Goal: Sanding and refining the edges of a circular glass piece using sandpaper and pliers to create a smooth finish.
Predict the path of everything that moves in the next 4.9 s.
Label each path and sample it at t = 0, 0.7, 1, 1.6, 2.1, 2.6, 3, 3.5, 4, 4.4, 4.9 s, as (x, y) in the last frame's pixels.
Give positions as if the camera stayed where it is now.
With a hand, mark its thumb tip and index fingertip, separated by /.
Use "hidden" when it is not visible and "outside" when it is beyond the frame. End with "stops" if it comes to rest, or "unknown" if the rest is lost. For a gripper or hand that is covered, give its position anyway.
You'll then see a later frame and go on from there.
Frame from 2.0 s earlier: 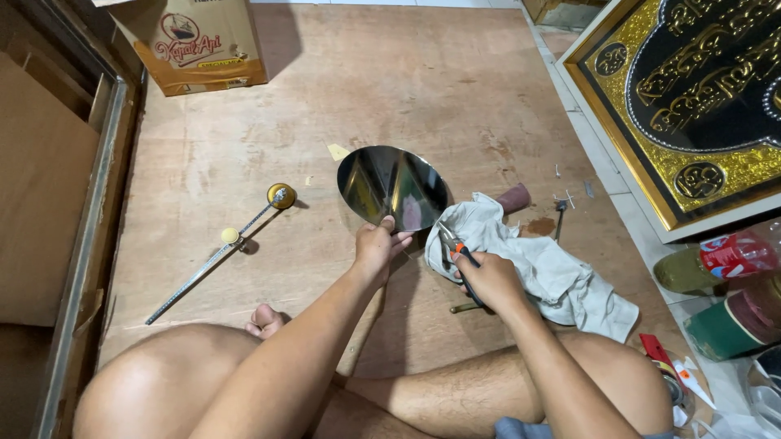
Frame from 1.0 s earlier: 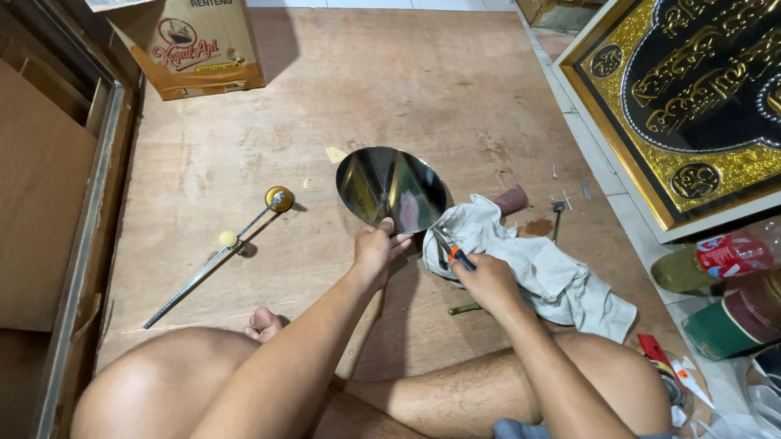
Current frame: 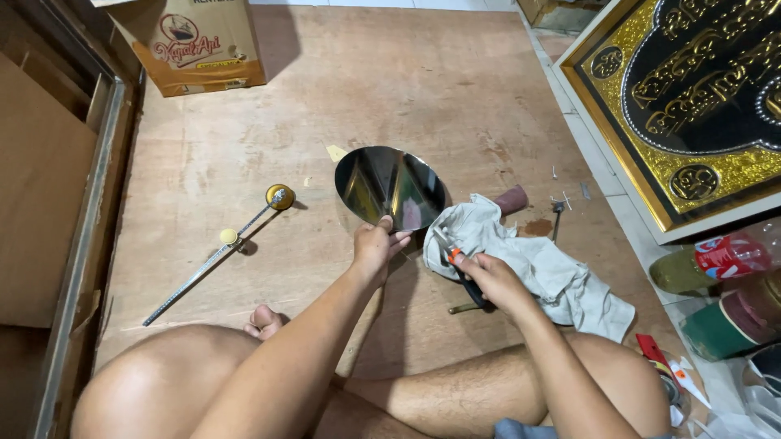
right hand: (458, 259)/(467, 280) (471, 249)/(466, 273) (470, 245)/(474, 273) (460, 253)/(459, 264) (460, 253)/(457, 265) (460, 252)/(457, 265) (459, 252)/(456, 274) (457, 256)/(465, 284) (457, 256)/(464, 283) (459, 260)/(457, 279) (457, 258)/(453, 275)

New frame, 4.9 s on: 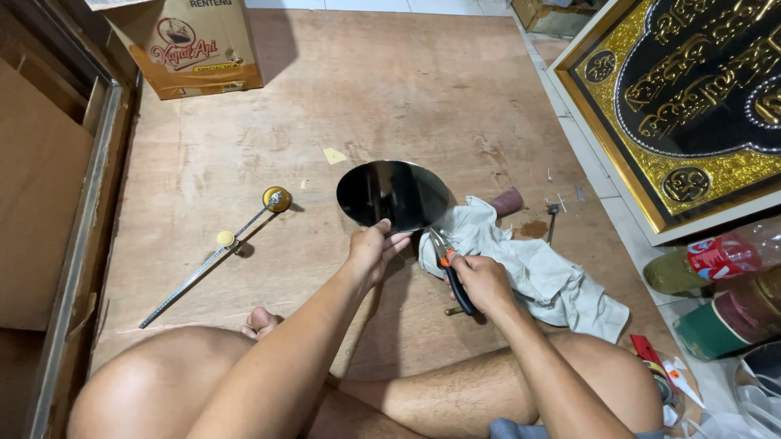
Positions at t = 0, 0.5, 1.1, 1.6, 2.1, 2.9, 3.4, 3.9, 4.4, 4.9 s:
round mirror glass: (392, 198) (372, 176) (366, 128) (394, 160) (409, 203) (435, 197) (429, 202) (429, 212) (442, 210) (434, 214)
black and orange pliers: (449, 266) (443, 265) (393, 289) stops
pale grey cloth: (528, 272) (528, 272) (552, 281) (611, 312) (608, 283) stops
maroon sandpaper: (505, 202) (505, 202) (505, 202) (505, 202) (531, 219) (512, 173) (433, 163) (455, 151) (491, 151) (475, 150)
left hand: (384, 218)/(382, 225) (372, 211)/(369, 217) (355, 171)/(357, 181) (362, 162)/(365, 175) (393, 168)/(391, 190) (409, 202)/(415, 174) (409, 213)/(410, 194) (421, 211)/(417, 188) (420, 216)/(423, 196) (416, 214)/(416, 193)
right hand: (452, 260)/(448, 277) (443, 269)/(452, 284) (414, 270)/(414, 242) (565, 227)/(589, 225) (521, 229)/(529, 220) (498, 181)/(510, 187) (423, 199)/(400, 176) (452, 192)/(431, 159) (482, 193)/(472, 148) (466, 190)/(461, 147)

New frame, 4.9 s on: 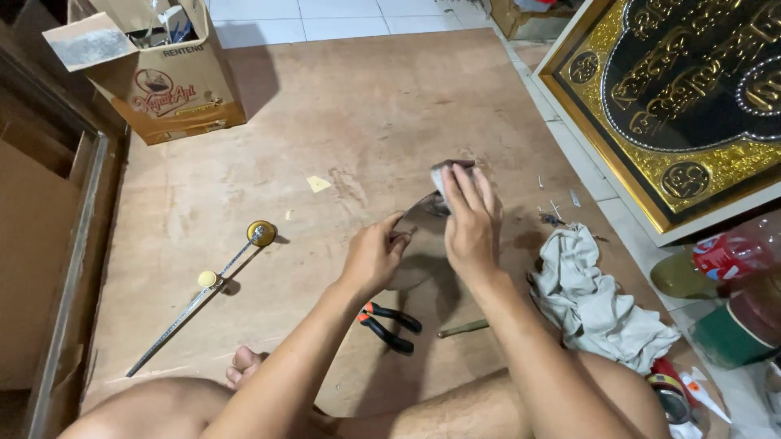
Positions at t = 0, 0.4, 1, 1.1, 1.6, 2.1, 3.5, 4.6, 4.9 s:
maroon sandpaper: (451, 174) (454, 174) (447, 195) (477, 181) (475, 179) (454, 181) (421, 198) (449, 191) (500, 188)
left hand: (404, 241)/(403, 219) (413, 247)/(415, 223) (411, 247)/(418, 227) (411, 246)/(419, 228) (412, 251)/(418, 230) (408, 248)/(415, 222) stops
right hand: (453, 212)/(442, 169) (461, 213)/(445, 172) (444, 224)/(419, 201) (470, 221)/(455, 178) (472, 219)/(455, 177) (463, 215)/(448, 172) (434, 221)/(398, 205) (445, 217)/(420, 190) (479, 226)/(474, 179)

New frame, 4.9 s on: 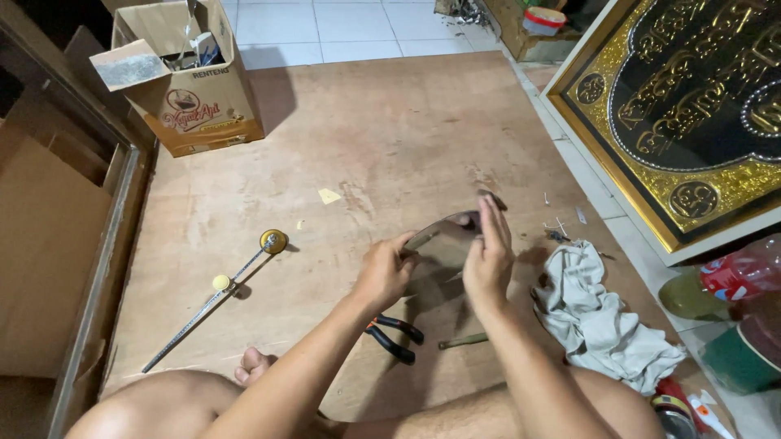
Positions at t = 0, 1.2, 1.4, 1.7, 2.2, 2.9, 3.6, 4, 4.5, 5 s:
round mirror glass: (434, 255) (437, 251) (433, 256) (436, 256) (435, 259) (418, 256) (426, 249) (427, 250) (417, 257) (421, 261)
maroon sandpaper: (491, 202) (492, 204) (448, 207) (481, 201) (465, 204) (426, 204) (474, 199) (472, 198) (438, 206) (438, 208)
left hand: (417, 261)/(421, 235) (417, 264)/(421, 237) (416, 266)/(420, 238) (414, 263)/(421, 237) (419, 265)/(419, 236) (415, 243)/(417, 238) (416, 242)/(419, 231) (419, 246)/(422, 235) stops
right hand: (483, 241)/(479, 196) (483, 241)/(489, 193) (453, 237)/(425, 214) (473, 240)/(464, 200) (469, 237)/(450, 202) (434, 231)/(408, 212) (464, 237)/(465, 192) (460, 235)/(462, 194) (435, 239)/(416, 208) (435, 236)/(417, 213)

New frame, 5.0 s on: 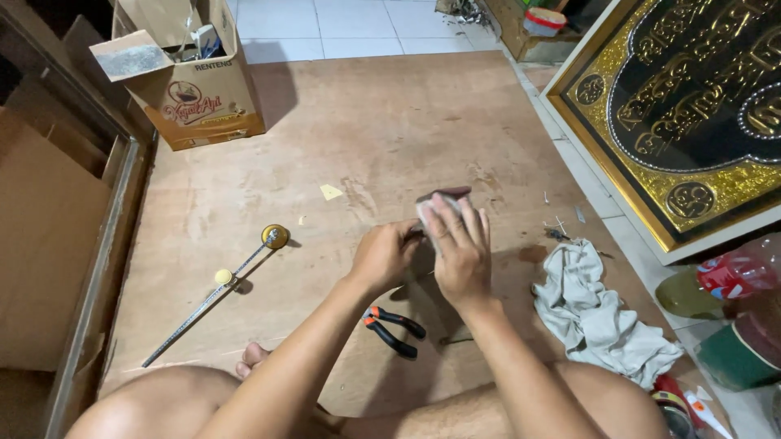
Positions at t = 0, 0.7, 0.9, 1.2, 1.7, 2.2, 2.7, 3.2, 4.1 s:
maroon sandpaper: (442, 204) (440, 208) (475, 201) (454, 200) (476, 208) (479, 199) (441, 208) (456, 198) (466, 199)
right hand: (438, 231)/(420, 207) (431, 235)/(411, 211) (469, 241)/(473, 192) (452, 230)/(437, 199) (472, 245)/(477, 198) (465, 234)/(468, 193) (432, 241)/(414, 214) (459, 237)/(453, 194) (454, 235)/(450, 197)

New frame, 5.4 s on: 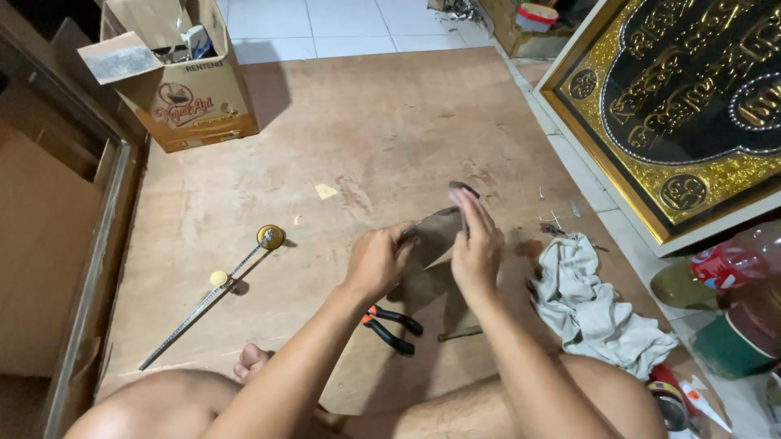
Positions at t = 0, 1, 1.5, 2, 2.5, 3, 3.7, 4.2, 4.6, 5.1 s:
round mirror glass: (426, 246) (419, 254) (424, 249) (425, 244) (407, 252) (410, 252) (411, 252) (417, 247) stops
maroon sandpaper: (463, 193) (425, 206) (454, 194) (467, 198) (414, 201) (436, 192) (426, 194) (462, 192) stops
left hand: (414, 247)/(416, 239) (414, 250)/(412, 247) (415, 244)/(415, 247) (412, 239)/(415, 237) (403, 240)/(405, 228) stops
right hand: (465, 230)/(456, 188) (433, 232)/(401, 219) (454, 236)/(443, 196) (463, 235)/(466, 185) (423, 235)/(394, 208) (434, 233)/(423, 194) (430, 241)/(408, 201) (452, 235)/(460, 182) (453, 239)/(457, 188) (455, 240)/(457, 188)

